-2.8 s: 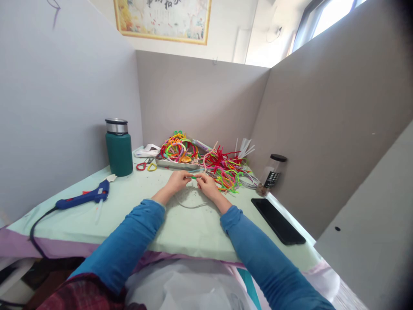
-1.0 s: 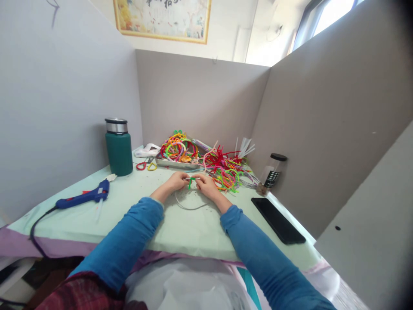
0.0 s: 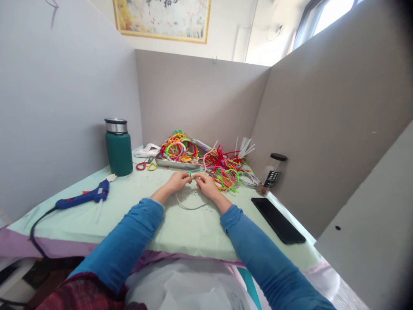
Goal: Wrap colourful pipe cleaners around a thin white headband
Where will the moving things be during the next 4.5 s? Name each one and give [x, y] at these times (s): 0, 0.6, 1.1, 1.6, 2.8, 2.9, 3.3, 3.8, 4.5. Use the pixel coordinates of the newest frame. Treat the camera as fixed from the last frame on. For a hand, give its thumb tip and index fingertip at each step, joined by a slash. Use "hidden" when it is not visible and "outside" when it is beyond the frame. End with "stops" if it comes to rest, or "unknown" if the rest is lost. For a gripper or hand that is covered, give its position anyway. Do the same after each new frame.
left hand: [194, 178]/[191, 184] [193, 176]/[191, 183] [191, 175]/[190, 176] [189, 179]/[193, 175] [192, 179]/[190, 183] stops

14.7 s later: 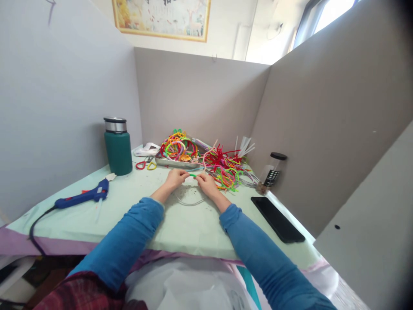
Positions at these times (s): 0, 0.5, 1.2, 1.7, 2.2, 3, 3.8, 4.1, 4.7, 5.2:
thin white headband: [189, 189] [189, 189] [178, 186] [182, 162] [184, 157] [210, 160] [187, 165] [189, 171] [184, 174] [183, 179]
green pipe cleaner: [193, 175] [194, 175] [180, 172] [183, 150] [185, 145] [215, 150] [190, 153] [194, 158] [192, 163] [191, 166]
left hand: [190, 174]/[189, 178] [190, 173]/[188, 179] [177, 171]/[176, 175] [183, 149]/[181, 153] [181, 144]/[184, 144] unknown
right hand: [197, 178]/[194, 181] [198, 174]/[196, 180] [181, 172]/[181, 178] [182, 151]/[185, 155] [185, 145]/[187, 148] [216, 150]/[215, 153] [191, 155]/[193, 159] [194, 159]/[196, 163] [193, 164]/[193, 170] [192, 165]/[192, 171]

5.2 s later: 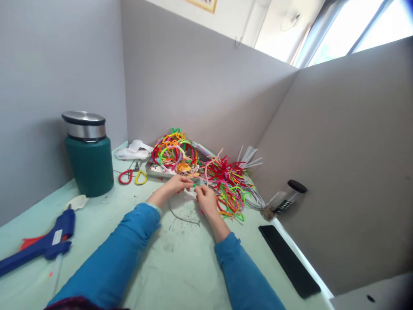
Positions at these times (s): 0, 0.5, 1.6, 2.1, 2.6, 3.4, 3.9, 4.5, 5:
thin white headband: [184, 204] [183, 203] [187, 203] [193, 207] [194, 209] [184, 203] [186, 201] stops
pale pink pipe cleaner: [206, 166] [206, 166] [206, 166] [206, 166] [206, 166] [206, 166] [206, 166] [206, 166] [215, 164]

